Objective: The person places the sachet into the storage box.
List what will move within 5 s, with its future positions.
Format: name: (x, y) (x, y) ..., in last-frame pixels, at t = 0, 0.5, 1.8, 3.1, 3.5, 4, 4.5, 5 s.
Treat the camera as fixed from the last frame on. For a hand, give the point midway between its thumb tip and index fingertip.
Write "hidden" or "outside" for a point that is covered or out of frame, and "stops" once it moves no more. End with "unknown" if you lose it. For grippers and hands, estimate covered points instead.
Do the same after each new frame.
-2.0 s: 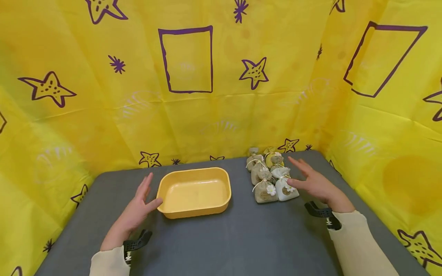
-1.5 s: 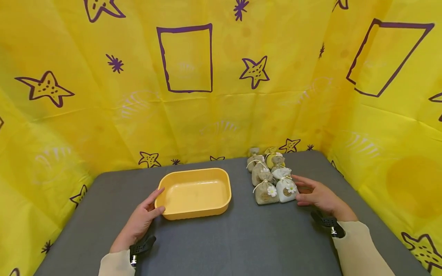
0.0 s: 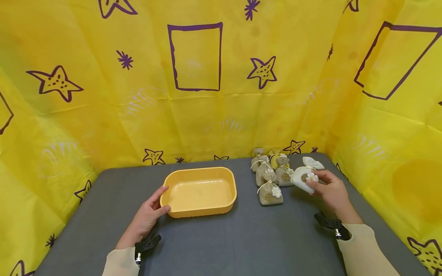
white sachet with flower: (305, 177) (264, 155) (194, 183) (181, 183) stops
right hand: (306, 179) (268, 159) (196, 185) (187, 181) (232, 176) (285, 180) (282, 191) (270, 191)

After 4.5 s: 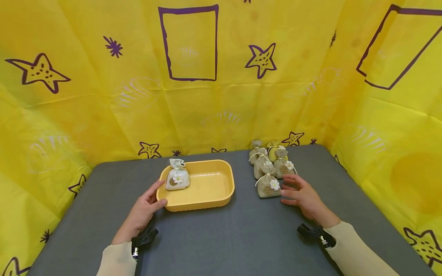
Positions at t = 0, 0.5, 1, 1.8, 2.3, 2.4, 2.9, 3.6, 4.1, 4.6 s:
brown burlap sachet with flower: (268, 186) (267, 186) (267, 187) (268, 189) (268, 190) (268, 190) (270, 185) (251, 167) (211, 166) (201, 176)
right hand: (281, 185) (268, 185) (269, 188) (267, 188) (268, 190) (268, 190) (271, 185) (253, 168) (208, 166) (199, 174)

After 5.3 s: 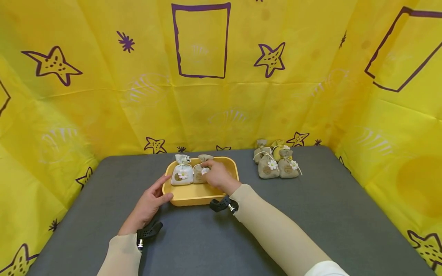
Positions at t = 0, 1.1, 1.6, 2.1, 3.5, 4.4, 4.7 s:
right hand: (199, 173) (226, 158) (269, 172) (296, 182) (286, 167) (289, 171) (289, 172)

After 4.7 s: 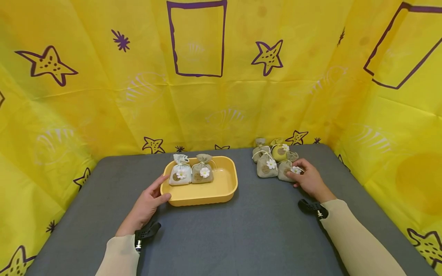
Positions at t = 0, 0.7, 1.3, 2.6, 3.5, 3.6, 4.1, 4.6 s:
brown burlap sachet with flower: (288, 170) (296, 185) (283, 196) (223, 167) (222, 172) stops
right hand: (288, 171) (298, 187) (288, 194) (224, 161) (223, 161) (223, 161) (239, 165) (272, 180)

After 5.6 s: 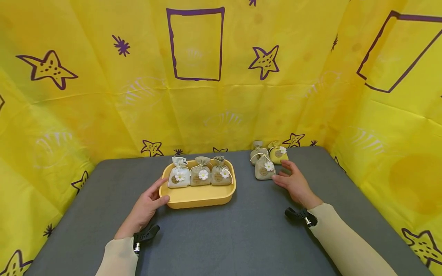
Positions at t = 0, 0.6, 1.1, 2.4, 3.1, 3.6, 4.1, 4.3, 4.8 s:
brown burlap sachet with flower: (264, 169) (264, 169) (264, 168) (266, 170) (267, 171) (268, 171) (261, 169) (252, 166) (207, 176)
right hand: (276, 170) (269, 166) (264, 169) (266, 171) (267, 173) (269, 173) (265, 170) (255, 168) (207, 177)

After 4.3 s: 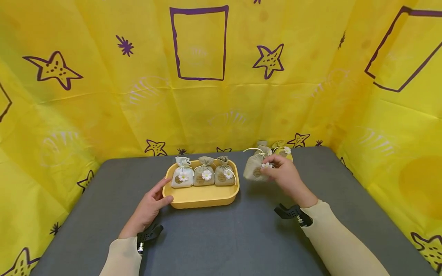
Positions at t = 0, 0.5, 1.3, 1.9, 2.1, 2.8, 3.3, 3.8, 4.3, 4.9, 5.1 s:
brown burlap sachet with flower: (256, 167) (211, 177) (180, 183) stops
right hand: (259, 168) (210, 177) (182, 189) (178, 191) (178, 191) (207, 181) (256, 198) (298, 198) (321, 170) (295, 153) (288, 153)

